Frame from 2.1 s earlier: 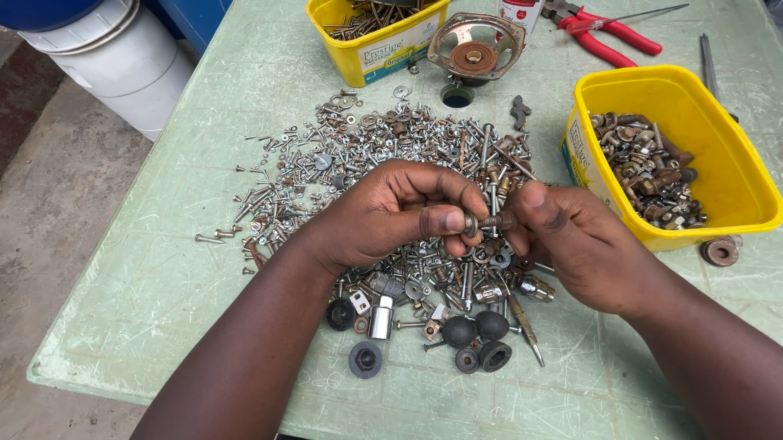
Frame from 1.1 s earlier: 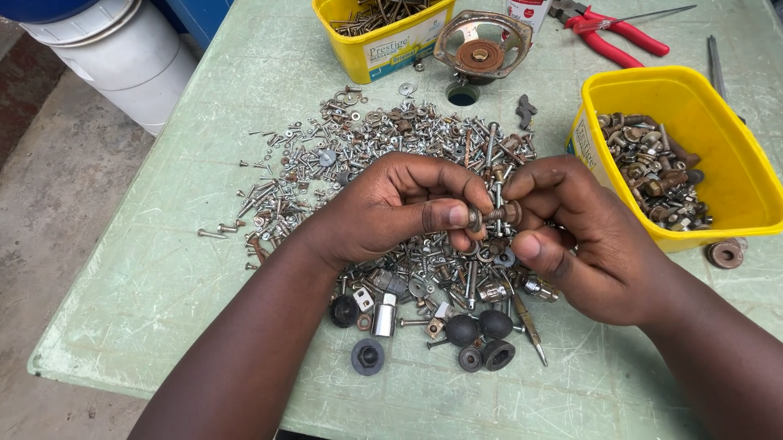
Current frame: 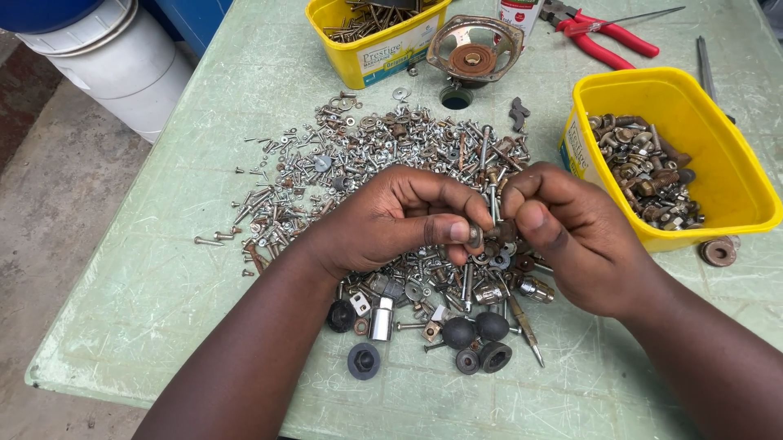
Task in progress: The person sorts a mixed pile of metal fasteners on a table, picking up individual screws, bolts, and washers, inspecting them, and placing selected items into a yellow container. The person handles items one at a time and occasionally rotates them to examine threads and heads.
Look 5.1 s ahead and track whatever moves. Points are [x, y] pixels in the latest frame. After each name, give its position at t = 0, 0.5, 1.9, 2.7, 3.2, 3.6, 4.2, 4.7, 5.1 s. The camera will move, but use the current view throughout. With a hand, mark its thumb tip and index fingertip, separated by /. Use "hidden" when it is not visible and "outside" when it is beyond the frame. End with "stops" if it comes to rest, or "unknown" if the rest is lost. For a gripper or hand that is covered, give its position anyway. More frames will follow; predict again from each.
short rusty bolt with washers and nut: [491, 233] [484, 216] [488, 234] hidden hidden hidden hidden hidden hidden
left hand: [466, 231]/[488, 224] [457, 216]/[478, 207] [468, 232]/[487, 224] [458, 195]/[465, 180] [450, 247]/[462, 222] [453, 250]/[458, 232] [451, 242]/[456, 231] [483, 218]/[486, 190] [458, 215]/[473, 196]
right hand: [528, 210]/[511, 222] [501, 240]/[496, 211] [511, 232]/[503, 230] [600, 149]/[633, 160] [480, 252]/[476, 233] [467, 256]/[474, 236] [469, 260]/[470, 244] [484, 210]/[486, 217] [523, 242]/[495, 251]

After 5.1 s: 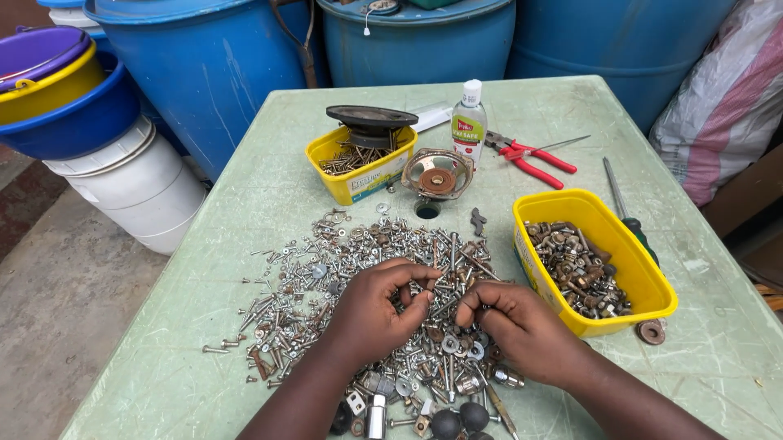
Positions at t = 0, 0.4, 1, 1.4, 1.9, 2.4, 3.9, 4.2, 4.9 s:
left hand: [423, 292]/[435, 275] [433, 278]/[434, 269] [417, 273]/[426, 258] [415, 267]/[426, 252] [438, 279]/[444, 269] [442, 288]/[434, 279] [420, 265]/[424, 252] [422, 257]/[431, 233] [428, 263]/[432, 243]
right hand: [483, 312]/[459, 322] [508, 281]/[484, 292] [509, 272]/[477, 267] [488, 272]/[461, 264] [534, 238]/[515, 226] [553, 221]/[539, 209] [532, 231]/[525, 220] [529, 232]/[522, 220] [527, 243]/[518, 227]

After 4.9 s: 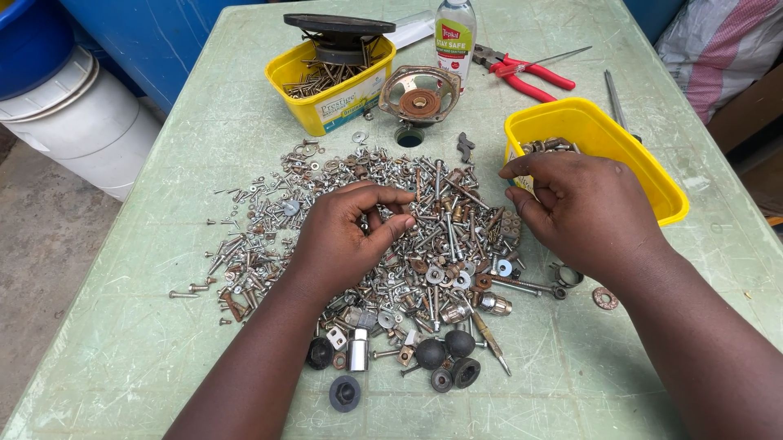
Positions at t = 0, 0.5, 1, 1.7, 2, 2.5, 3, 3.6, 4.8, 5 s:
left hand: [410, 220]/[414, 199] [406, 215]/[413, 192] [415, 219]/[418, 199] [406, 221]/[418, 201] [403, 204]/[415, 179] [403, 206]/[411, 182] [403, 210]/[408, 184] [405, 213]/[411, 195] stops
right hand: [515, 194]/[505, 177] [495, 199]/[480, 187] [520, 182]/[509, 167] [517, 186]/[510, 172] [517, 186]/[508, 171] [516, 187]/[508, 171] [439, 244]/[460, 207] [460, 235]/[461, 220] [487, 222]/[477, 214] [485, 219]/[477, 217]

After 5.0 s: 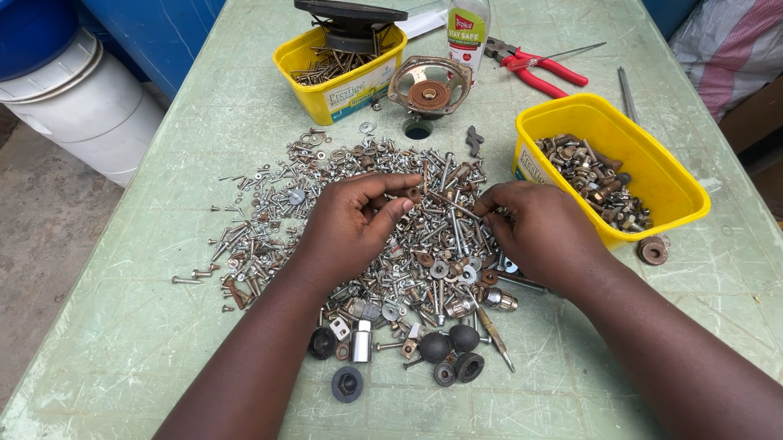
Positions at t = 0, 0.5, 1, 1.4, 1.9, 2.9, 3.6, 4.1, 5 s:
rusty bolt with washer head: hidden hidden [469, 211] [469, 206] [459, 208] [454, 206] [456, 208] [458, 213] [458, 218]
rusty flat washer: [425, 259] [425, 259] [427, 254] [433, 234] [441, 210] [439, 203] [440, 205] [442, 211] [440, 217]
left hand: [407, 203]/[422, 184] [414, 231]/[421, 213] [422, 256]/[432, 242] [433, 250]/[434, 245] [435, 211]/[438, 194] [430, 214]/[434, 192] [432, 213]/[434, 196] [436, 221]/[438, 205] [426, 215]/[441, 212]
right hand: [492, 214]/[483, 212] [484, 194]/[462, 198] [486, 198]/[465, 194] [491, 199]/[470, 191] [474, 214]/[456, 194] [474, 211]/[470, 214] [476, 223]/[472, 208] [479, 224]/[473, 217] [481, 214]/[471, 244]

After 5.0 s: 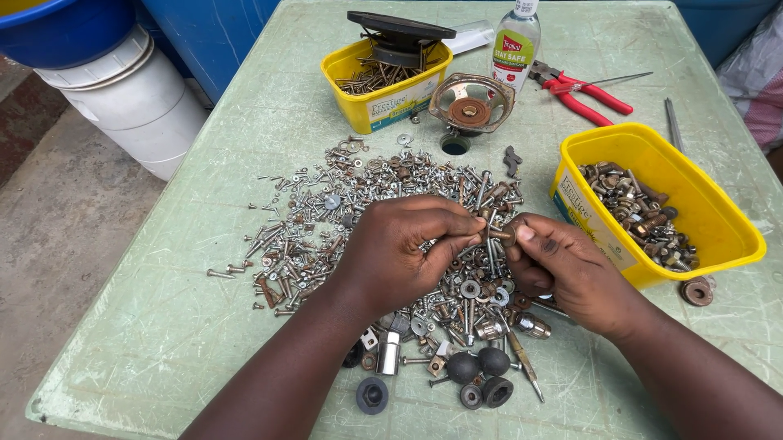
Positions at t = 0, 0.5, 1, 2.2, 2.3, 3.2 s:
rusty bolt with washer head: [499, 235] [515, 234] [514, 229] [496, 223] [497, 224] [514, 255]
rusty flat washer: [486, 232] [499, 237] [497, 228] [507, 229] [512, 229] [521, 250]
left hand: [470, 229]/[486, 228] [504, 262]/[506, 210] [501, 248]/[499, 217] [478, 226]/[494, 201] [479, 228]/[494, 205] [493, 270]/[518, 258]
right hand: [521, 232]/[507, 262] [528, 233]/[513, 261] [541, 230]/[524, 248] [503, 255]/[515, 232] [503, 247]/[501, 222] [522, 263]/[496, 296]

